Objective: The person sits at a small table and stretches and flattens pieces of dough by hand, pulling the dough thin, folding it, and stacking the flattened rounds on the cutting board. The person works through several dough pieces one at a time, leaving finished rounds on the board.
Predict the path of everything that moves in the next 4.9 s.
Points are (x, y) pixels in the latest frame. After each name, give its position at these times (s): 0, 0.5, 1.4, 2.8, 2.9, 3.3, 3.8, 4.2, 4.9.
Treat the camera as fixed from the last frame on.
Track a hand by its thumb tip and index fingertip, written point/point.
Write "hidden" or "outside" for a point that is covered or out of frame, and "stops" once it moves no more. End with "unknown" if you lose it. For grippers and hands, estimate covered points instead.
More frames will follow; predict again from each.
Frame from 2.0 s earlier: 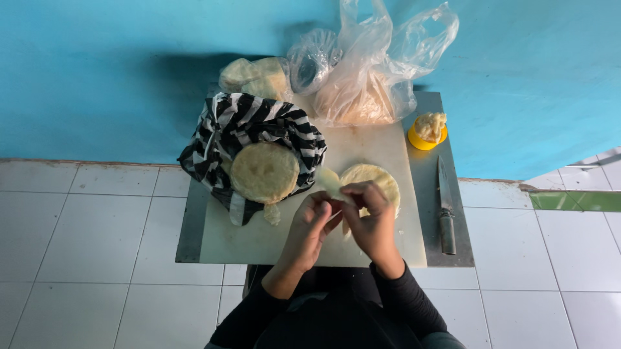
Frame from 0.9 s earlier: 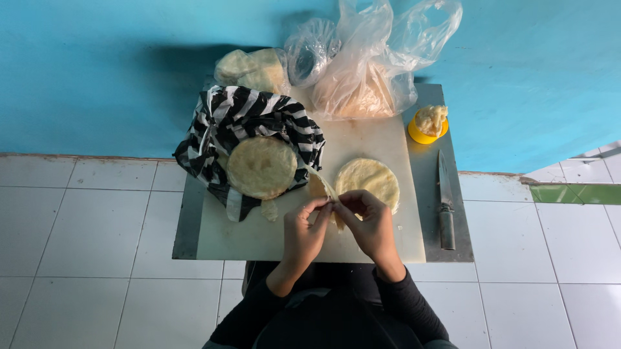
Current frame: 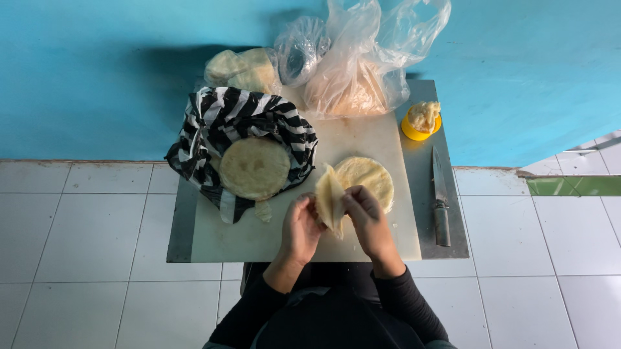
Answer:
thin layered dough sheets: (330, 199) (322, 201) (331, 219) (270, 228) (252, 231) (314, 207) (300, 169) (297, 176) (320, 212)
thin round dough sheet: hidden hidden hidden (383, 181) (403, 190) (384, 195) (365, 184) (364, 184) (361, 182)
left hand: (303, 198)/(318, 195) (312, 199)/(323, 188) (322, 212)/(331, 192) (224, 187)/(250, 209) (276, 179)/(278, 193) (358, 179)/(361, 176) (332, 193)/(340, 193) (328, 202)/(325, 206) (331, 186)/(331, 177)
right hand: (347, 197)/(342, 196) (345, 188)/(334, 184) (351, 185)/(336, 185) (411, 153)/(406, 151) (398, 166)/(394, 164) (394, 178)/(393, 174) (385, 207)/(378, 204) (381, 218)/(372, 213) (350, 236)/(363, 194)

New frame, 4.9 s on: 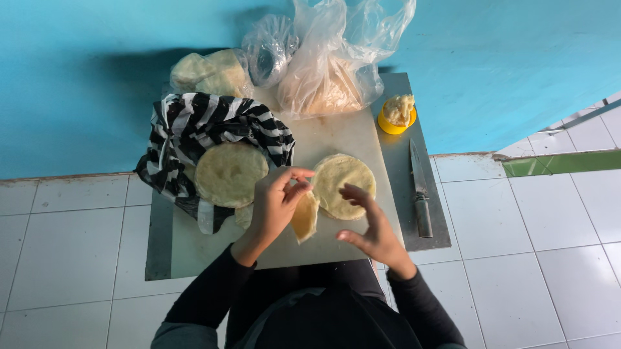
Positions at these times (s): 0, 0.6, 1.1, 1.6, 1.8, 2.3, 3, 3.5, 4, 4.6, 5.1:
thin layered dough sheets: (304, 213) (323, 205) (298, 182) (305, 188) (300, 189) (299, 189) (305, 196) (302, 201) (304, 200) (302, 200) (310, 213)
left hand: (313, 186)/(312, 178) (293, 203)/(303, 188) (297, 207)/(302, 187) (305, 209)/(311, 209) (308, 214)/(311, 206) (308, 227)/(318, 200) (316, 213)/(306, 191) (307, 209)/(301, 186) (304, 211)/(301, 187) (296, 207)/(296, 197) (276, 205)/(248, 181)
right hand: (336, 235)/(345, 192) (336, 169)/(327, 169) (310, 213)/(313, 194) (310, 205)/(312, 196) (310, 206)/(313, 198) (313, 211)/(313, 196) (326, 199)/(315, 201) (313, 219)/(312, 206) (313, 207)/(309, 204) (306, 213)/(309, 202) (318, 196)/(309, 191)

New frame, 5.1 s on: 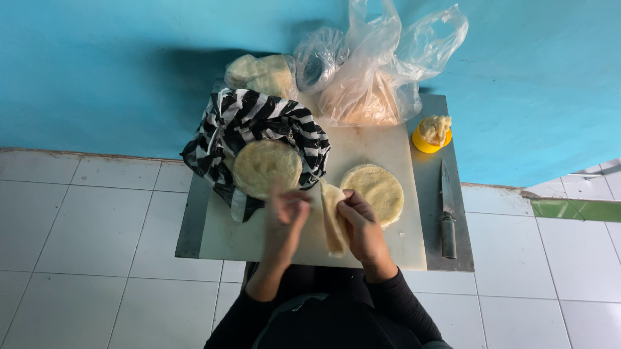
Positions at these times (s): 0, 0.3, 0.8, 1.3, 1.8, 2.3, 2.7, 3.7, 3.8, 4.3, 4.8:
thin layered dough sheets: (334, 217) (340, 222) (330, 222) (335, 223) (330, 195) (313, 197) (270, 172) (264, 174) stops
thin round dough sheet: hidden hidden hidden hidden hidden (346, 202) (382, 197) (352, 194) (352, 198) (356, 217) (359, 224)
left hand: (301, 205)/(277, 179) (32, 270)/outside outside (198, 236)/(192, 226) (312, 188)/(326, 182) (293, 183)/(303, 181) (249, 155)/(242, 153) (323, 209)/(332, 181) (327, 210)/(335, 180) (348, 199)/(351, 197) (346, 209)/(353, 207)
right hand: (343, 202)/(335, 197) (349, 203)/(341, 190) (342, 198)/(332, 186) (351, 201)/(344, 191) (367, 187)/(366, 183) (351, 194)/(346, 188) (391, 180)/(382, 174) (384, 186)/(379, 180) (382, 187)/(378, 181) (379, 200)/(376, 189) (386, 202)/(389, 186)

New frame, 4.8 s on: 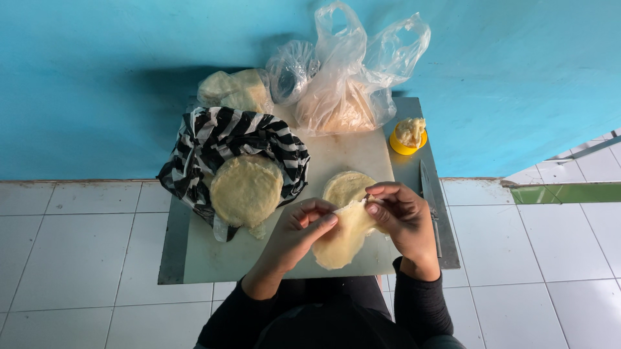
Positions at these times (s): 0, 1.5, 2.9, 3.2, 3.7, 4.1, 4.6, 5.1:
thin layered dough sheets: (246, 190) (246, 190) (258, 197) (314, 202) (327, 214) (329, 214) (305, 200) (320, 219)
thin round dough sheet: (344, 233) (353, 203) stops
left hand: (331, 218)/(338, 215) (334, 184)/(328, 180) (279, 202)/(277, 197) (317, 214)/(323, 214) (333, 219)/(329, 209) (318, 210)/(321, 207) (314, 209)/(314, 207) (320, 214)/(308, 202)
right hand: (370, 207)/(371, 191) (372, 191)/(378, 188) (287, 207)/(287, 198) (325, 217)/(329, 205) (340, 221)/(336, 216) (347, 213)/(340, 210) (347, 214)/(345, 206) (343, 205)/(335, 202)

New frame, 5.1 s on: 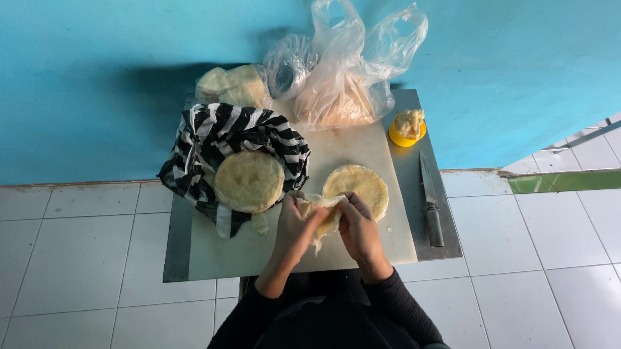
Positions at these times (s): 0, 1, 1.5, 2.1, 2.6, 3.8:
thin layered dough sheets: (321, 214) (292, 209) (190, 183) (269, 209) stops
thin round dough sheet: hidden (315, 212) (347, 195) (334, 186) (355, 193) (355, 190)
left hand: (321, 209)/(309, 198) (298, 192)/(296, 192) (172, 174)/(177, 167) (334, 164)/(332, 159) (337, 213)/(344, 211) (274, 242)/(271, 232)
right hand: (344, 199)/(336, 196) (329, 196)/(318, 186) (351, 175)/(345, 168) (353, 172)/(353, 164) (380, 216)/(370, 209) (297, 226)/(289, 222)

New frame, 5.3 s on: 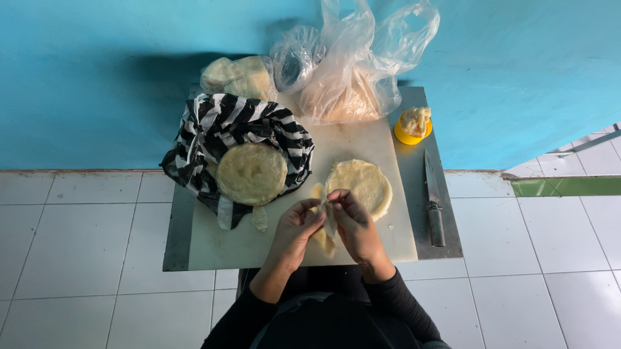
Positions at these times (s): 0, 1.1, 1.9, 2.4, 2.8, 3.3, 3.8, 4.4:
thin layered dough sheets: (324, 219) (339, 203) (329, 192) (325, 191) (334, 189) (298, 179) (254, 176) (254, 176)
thin round dough sheet: hidden hidden (352, 194) (350, 189) (354, 190) (374, 178) (361, 196) (355, 191)
left hand: (317, 210)/(319, 202) (342, 201)/(339, 189) (317, 182)/(320, 180) (319, 182)/(321, 178) (342, 201)/(336, 175) (292, 169)/(297, 165) (337, 206)/(324, 156) (332, 197)/(341, 198)
right hand: (335, 205)/(330, 197) (360, 199)/(357, 192) (355, 184)/(357, 182) (355, 182)/(355, 177) (348, 202)/(350, 178) (390, 172)/(380, 166) (371, 178)/(373, 174) (375, 209)/(371, 203)

